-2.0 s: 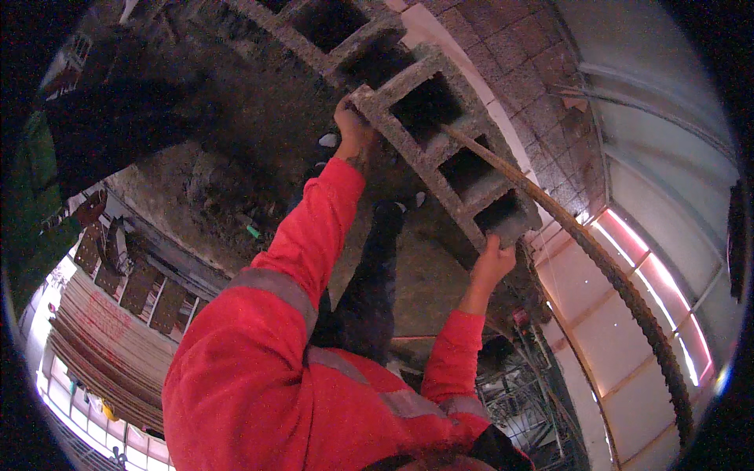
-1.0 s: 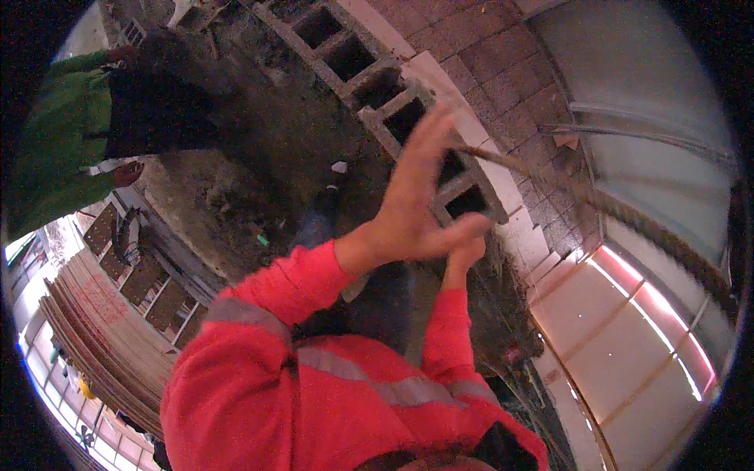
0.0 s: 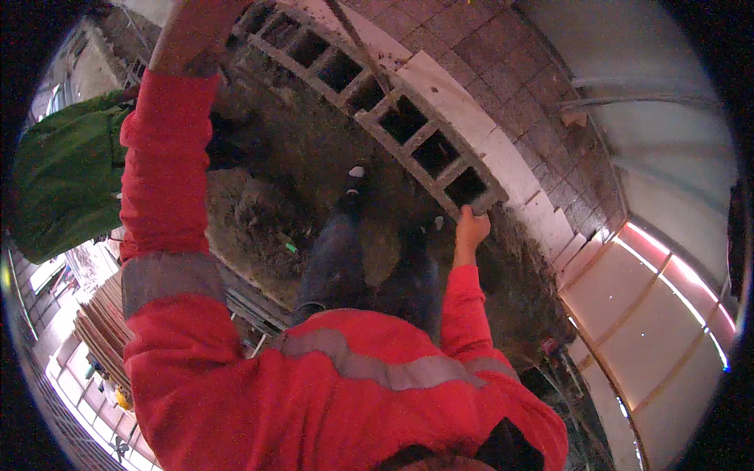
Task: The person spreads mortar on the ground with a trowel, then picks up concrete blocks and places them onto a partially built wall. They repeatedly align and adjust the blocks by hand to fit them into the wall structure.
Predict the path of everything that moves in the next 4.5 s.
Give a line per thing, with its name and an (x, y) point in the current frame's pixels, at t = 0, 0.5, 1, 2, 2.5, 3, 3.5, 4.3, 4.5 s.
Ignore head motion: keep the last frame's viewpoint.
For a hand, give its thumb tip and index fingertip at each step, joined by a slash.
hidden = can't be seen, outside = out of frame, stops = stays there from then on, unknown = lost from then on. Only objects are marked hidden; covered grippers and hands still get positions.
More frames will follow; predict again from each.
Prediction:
long rusty rebar rod: (351, 33) (503, 168) (326, 148) stops

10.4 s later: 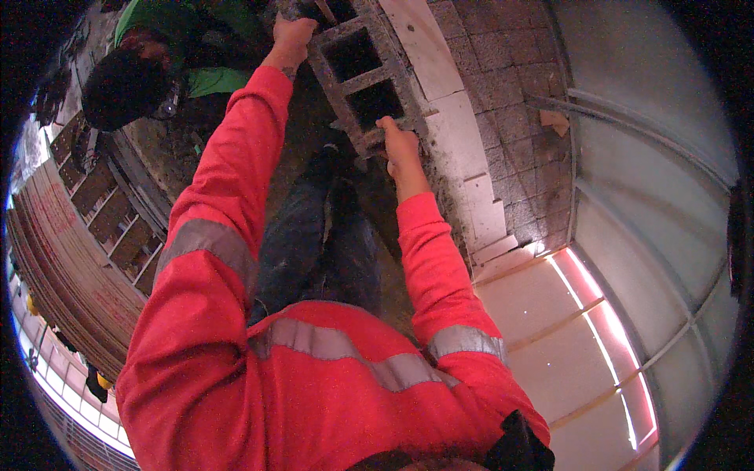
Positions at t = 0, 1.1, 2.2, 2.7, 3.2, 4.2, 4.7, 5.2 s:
left hand: (311, 22)/(300, 12) (300, 66)/(311, 69) (338, 107)/(361, 102) (339, 112)/(352, 109) (304, 94)/(299, 89) (204, 241)/(198, 228) (181, 291)/(182, 286) (175, 286)/(176, 284)
right hand: (378, 120)/(377, 132) (388, 115)/(386, 122) (382, 113)/(380, 121) (369, 115)/(373, 131) (384, 153)/(394, 148) (397, 229)/(400, 225) (288, 272)/(298, 271) (251, 253)/(262, 250)

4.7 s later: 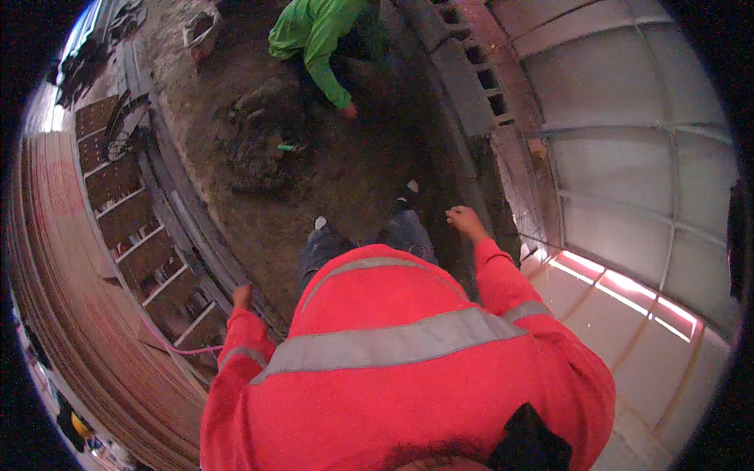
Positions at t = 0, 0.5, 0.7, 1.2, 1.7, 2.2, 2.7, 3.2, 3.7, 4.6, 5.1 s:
left hand: (248, 287)/(249, 282) (251, 273)/(247, 274) (251, 279)/(246, 283) (226, 275)/(223, 272) (197, 165)/(199, 156) (237, 35)/(241, 23) (253, 255)/(251, 250) (293, 180)/(294, 172) (292, 168)/(289, 166) (302, 240)/(296, 243) (291, 211)/(283, 213)
right hand: (447, 211)/(450, 214) (414, 196)/(419, 197) (397, 183)/(404, 188) (372, 198)/(378, 196) (392, 327)/(395, 328) (437, 304)/(436, 308) (460, 296)/(458, 300) (475, 274)/(475, 277) (449, 289)/(452, 287) (505, 200)/(504, 207) (496, 181)/(495, 183)

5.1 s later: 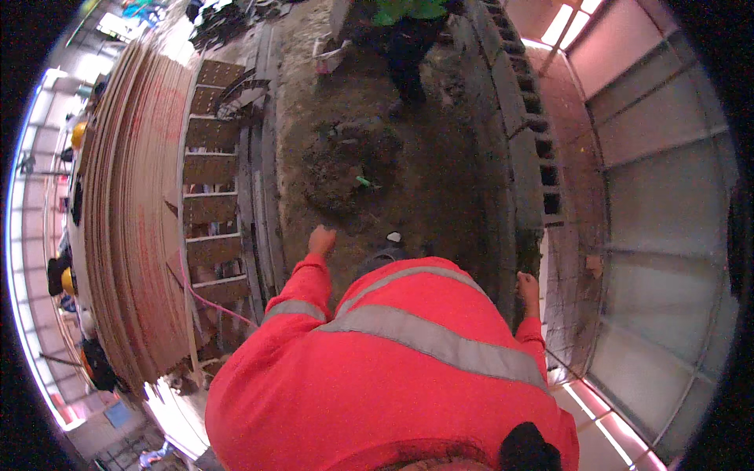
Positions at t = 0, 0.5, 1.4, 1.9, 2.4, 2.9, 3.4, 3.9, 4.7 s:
gray hollow concrete block: (350, 18) (350, 18) (474, 56) (480, 109) (499, 280) (522, 310) (533, 287) (537, 281) (546, 281)
left hand: (330, 232)/(324, 231) (312, 165)/(311, 171) (393, 3)/(414, 9) (437, 38)/(453, 47) (479, 226)/(482, 233) (509, 257)/(508, 265) (515, 238)/(515, 246) (518, 231)/(518, 239) (545, 260)/(528, 244)
right hand: (517, 273)/(517, 275) (463, 167)/(467, 168) (500, 104)/(497, 102) (500, 189)/(498, 192) (520, 330)/(524, 325) (530, 349)/(533, 348) (541, 328)/(540, 334) (544, 322)/(540, 326) (545, 319)/(542, 322)

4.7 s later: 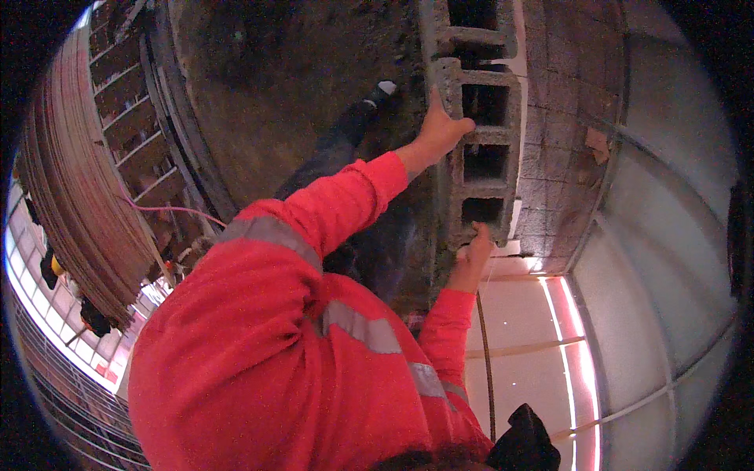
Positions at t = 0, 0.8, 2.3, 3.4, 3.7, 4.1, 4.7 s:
gray hollow concrete block: (481, 158) (480, 152) (465, 151) stops
left hand: (472, 121)/(443, 85) (463, 114)/(452, 89) (455, 116)/(452, 103) (450, 113)/(445, 99) (450, 117)/(445, 103) (447, 114)/(443, 96) (447, 112)/(441, 96)
right hand: (476, 221)/(472, 223) (475, 217)/(469, 221) (461, 212)/(462, 215) (461, 211)/(461, 214) (460, 210)/(462, 211) (464, 212)/(463, 216) (462, 212)/(459, 221)

